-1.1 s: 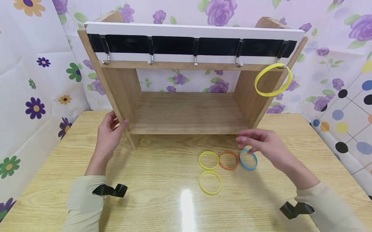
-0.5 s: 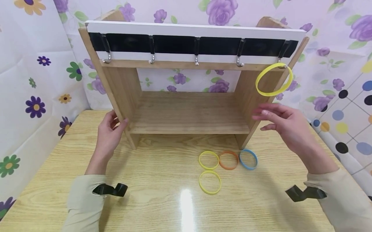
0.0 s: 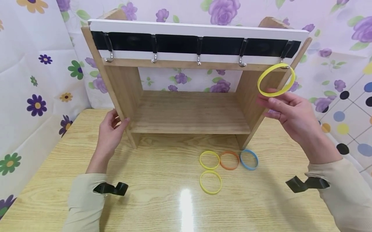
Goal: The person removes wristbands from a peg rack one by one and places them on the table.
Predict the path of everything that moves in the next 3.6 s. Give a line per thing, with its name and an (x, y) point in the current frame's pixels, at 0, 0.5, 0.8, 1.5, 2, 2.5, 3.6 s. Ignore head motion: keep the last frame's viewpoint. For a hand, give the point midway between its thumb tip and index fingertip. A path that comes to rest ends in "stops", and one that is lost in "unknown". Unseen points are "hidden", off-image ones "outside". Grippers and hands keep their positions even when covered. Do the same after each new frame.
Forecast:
yellow wristband: (276, 80) (278, 78) (281, 72) (262, 87) (246, 110) (238, 133) hidden
right hand: (262, 97) (269, 93) (271, 86) (257, 98) (247, 117) (241, 134) unknown

